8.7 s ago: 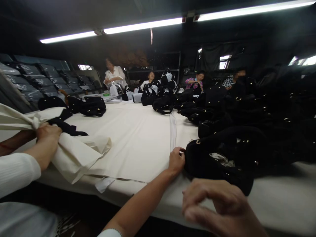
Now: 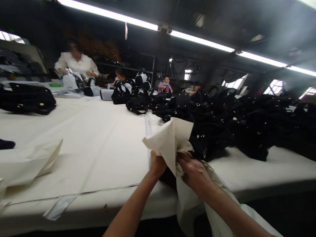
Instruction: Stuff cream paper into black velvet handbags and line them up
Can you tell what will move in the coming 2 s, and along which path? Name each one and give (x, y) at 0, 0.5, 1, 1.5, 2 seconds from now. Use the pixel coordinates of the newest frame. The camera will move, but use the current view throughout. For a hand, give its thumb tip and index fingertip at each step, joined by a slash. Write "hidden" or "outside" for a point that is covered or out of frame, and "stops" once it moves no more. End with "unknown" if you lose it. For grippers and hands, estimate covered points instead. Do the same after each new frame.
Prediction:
black velvet handbag: (170, 176) (178, 152) (178, 150) (174, 149) (175, 151)
cream stuffing paper sheet: (180, 165) (182, 167) (183, 170) (179, 175) (180, 178)
left hand: (170, 147)/(168, 148) (172, 151)/(173, 148) (170, 150)/(170, 147) (166, 151)/(167, 145) (169, 154)/(170, 149)

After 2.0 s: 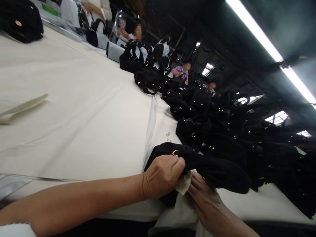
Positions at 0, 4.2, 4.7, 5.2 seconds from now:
black velvet handbag: (195, 171) (189, 192) (195, 194) (201, 215)
cream stuffing paper sheet: (185, 205) hidden (224, 212) (248, 181)
left hand: (184, 171)/(187, 163) (179, 158)/(181, 164) unknown

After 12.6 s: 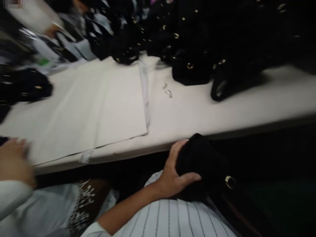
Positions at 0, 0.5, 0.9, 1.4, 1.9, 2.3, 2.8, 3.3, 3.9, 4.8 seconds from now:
black velvet handbag: (205, 170) (206, 179) (203, 186) (202, 186) (206, 189) (220, 196) (208, 175) (200, 174) (205, 177) (210, 181)
cream stuffing paper sheet: hidden hidden hidden (231, 189) (226, 189) (222, 189) (210, 167) (198, 170) (207, 174) hidden
left hand: (204, 181)/(188, 142) (190, 207)/(181, 145) (190, 160)/(199, 146) (199, 165)/(205, 158) (196, 163)/(202, 160) (221, 181)/(220, 166) (206, 160)/(205, 156) (196, 160)/(202, 156) (207, 173)/(206, 155) (200, 165)/(204, 158)

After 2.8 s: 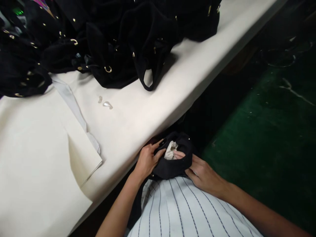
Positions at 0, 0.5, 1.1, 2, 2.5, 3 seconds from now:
black velvet handbag: (172, 159) (169, 161) (175, 160) (180, 160) (187, 161) (193, 166)
cream stuffing paper sheet: (171, 151) (167, 159) (175, 156) hidden hidden (187, 161)
left hand: (166, 148)/(166, 143) (161, 152)/(165, 145) (175, 155)/(168, 141) (169, 152)/(169, 144) (173, 150)/(176, 149) (175, 154)/(179, 144)

